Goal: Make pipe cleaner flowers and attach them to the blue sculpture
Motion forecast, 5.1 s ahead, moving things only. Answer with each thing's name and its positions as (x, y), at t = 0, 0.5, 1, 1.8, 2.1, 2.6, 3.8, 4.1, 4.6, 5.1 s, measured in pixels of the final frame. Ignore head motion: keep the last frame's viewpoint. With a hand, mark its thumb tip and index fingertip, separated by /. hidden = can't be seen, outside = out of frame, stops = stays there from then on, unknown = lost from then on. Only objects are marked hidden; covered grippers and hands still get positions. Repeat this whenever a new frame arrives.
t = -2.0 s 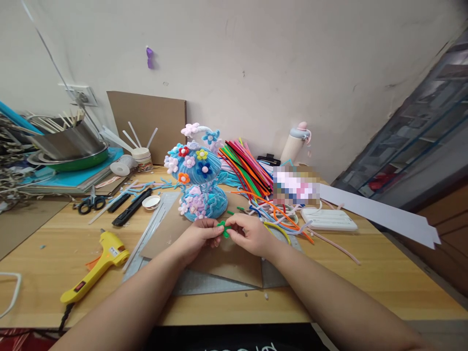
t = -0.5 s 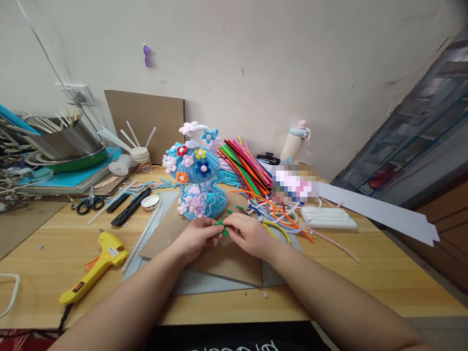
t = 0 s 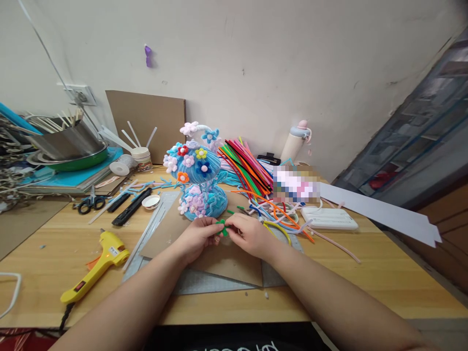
left hand: (226, 226)/(221, 230) (228, 228)/(224, 229) (227, 226)/(225, 228) (225, 223)/(223, 226) (227, 226)/(222, 230) (226, 228)/(223, 228) (226, 229)/(224, 227) (226, 224)/(222, 227) (227, 229)/(223, 240) (224, 222)/(221, 230)

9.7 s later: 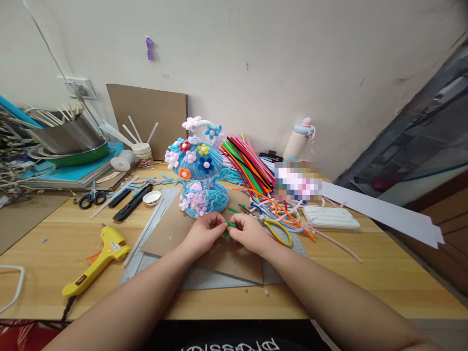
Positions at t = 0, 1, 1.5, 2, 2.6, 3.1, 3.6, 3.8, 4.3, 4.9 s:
green pipe cleaner flower: (230, 227) (228, 223) (228, 225) (230, 223) (231, 222) (230, 223) (231, 222) (228, 218) (225, 221) (224, 222)
right hand: (229, 228)/(231, 230) (228, 225)/(229, 227) (229, 227)/(231, 231) (229, 225)/(229, 228) (228, 222)/(230, 227) (228, 223)/(230, 228) (229, 220)/(231, 225) (230, 216)/(230, 221) (229, 220)/(229, 223) (229, 224)/(230, 229)

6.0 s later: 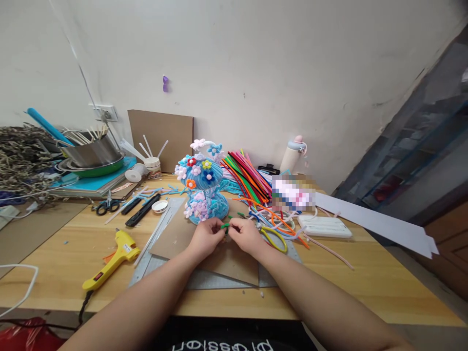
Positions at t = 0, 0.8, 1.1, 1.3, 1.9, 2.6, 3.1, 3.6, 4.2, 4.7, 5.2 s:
green pipe cleaner flower: (226, 227) (228, 223) (225, 221) (226, 223) (226, 226) (224, 238) (217, 239) stops
peach pipe cleaner: (330, 251) (330, 251) (330, 251) (330, 251) (330, 251) (315, 240) (328, 238) hidden hidden hidden hidden
orange pipe cleaner: (290, 230) (290, 230) (290, 230) (290, 230) (290, 230) (290, 230) (290, 230) (275, 215) (260, 198) (289, 204) (292, 209)
left hand: (227, 230)/(225, 232) (225, 221)/(226, 222) (227, 224)/(224, 225) (229, 227)/(225, 227) (228, 228)/(225, 229) (221, 238)/(221, 236) (218, 231)/(217, 235) (217, 225)/(219, 229) (220, 228)/(221, 232) stops
right hand: (231, 229)/(235, 235) (230, 222)/(233, 230) (230, 222)/(229, 226) (229, 228)/(230, 234) (229, 230)/(232, 239) (303, 223)/(305, 230) (331, 241)/(332, 245) (267, 214)/(263, 214) (269, 200)/(268, 201) (256, 210)/(254, 212) (259, 213)/(262, 216)

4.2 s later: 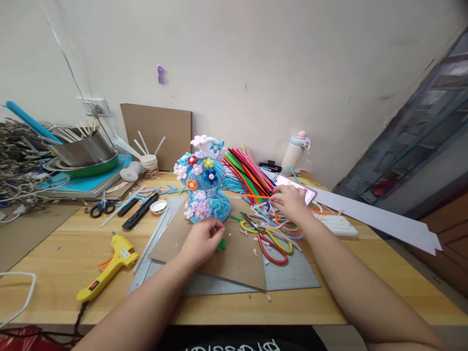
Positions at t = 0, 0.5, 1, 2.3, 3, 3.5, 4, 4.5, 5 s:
peach pipe cleaner: hidden hidden hidden (228, 231) (245, 239) (242, 228) hidden hidden hidden
pale pink pipe cleaner: hidden hidden hidden (286, 218) (286, 218) (276, 204) (278, 205) (278, 201) (290, 191)
orange pipe cleaner: (263, 197) (295, 203) (300, 209) (300, 209) (300, 209) (300, 209) (275, 232) (281, 228) (279, 223)
left hand: (223, 230)/(224, 234) (224, 232)/(226, 237) (226, 231)/(226, 237) (223, 229)/(223, 233) (229, 238)/(229, 241) (233, 231)/(232, 235) (241, 214)/(246, 201) (260, 215)/(266, 203) (258, 206)/(263, 199)
right hand: (273, 198)/(271, 199) (259, 209)/(257, 211) (262, 213)/(265, 215) (235, 233)/(234, 237) (274, 222)/(273, 222) (277, 206)/(276, 207) (290, 187)/(292, 186) (289, 188)/(292, 188) (285, 191)/(287, 193)

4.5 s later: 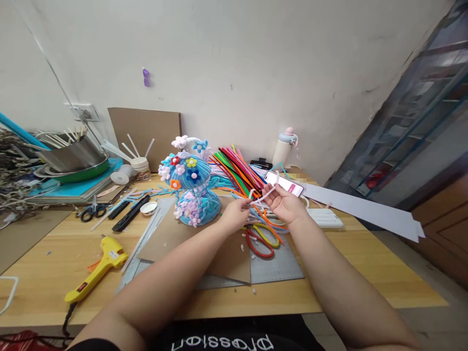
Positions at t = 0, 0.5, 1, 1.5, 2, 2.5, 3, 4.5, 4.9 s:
pale pink pipe cleaner: (262, 198) (267, 187) (236, 215) (222, 227) (221, 220) (225, 218) (224, 219) (210, 226) (206, 227)
left hand: (247, 213)/(254, 201) (246, 204)/(251, 197) (226, 212)/(226, 211) (209, 226)/(211, 233) (222, 228)/(222, 232) (215, 228)/(214, 233) (215, 229)/(214, 234) (215, 229)/(214, 234) (211, 227)/(208, 230)
right hand: (274, 185)/(277, 184) (266, 188)/(269, 190) (237, 214)/(240, 218) (233, 227)/(237, 231) (234, 217)/(234, 223) (266, 188)/(264, 189) (262, 192)/(265, 189) (220, 227)/(214, 229) (218, 238)/(218, 240)

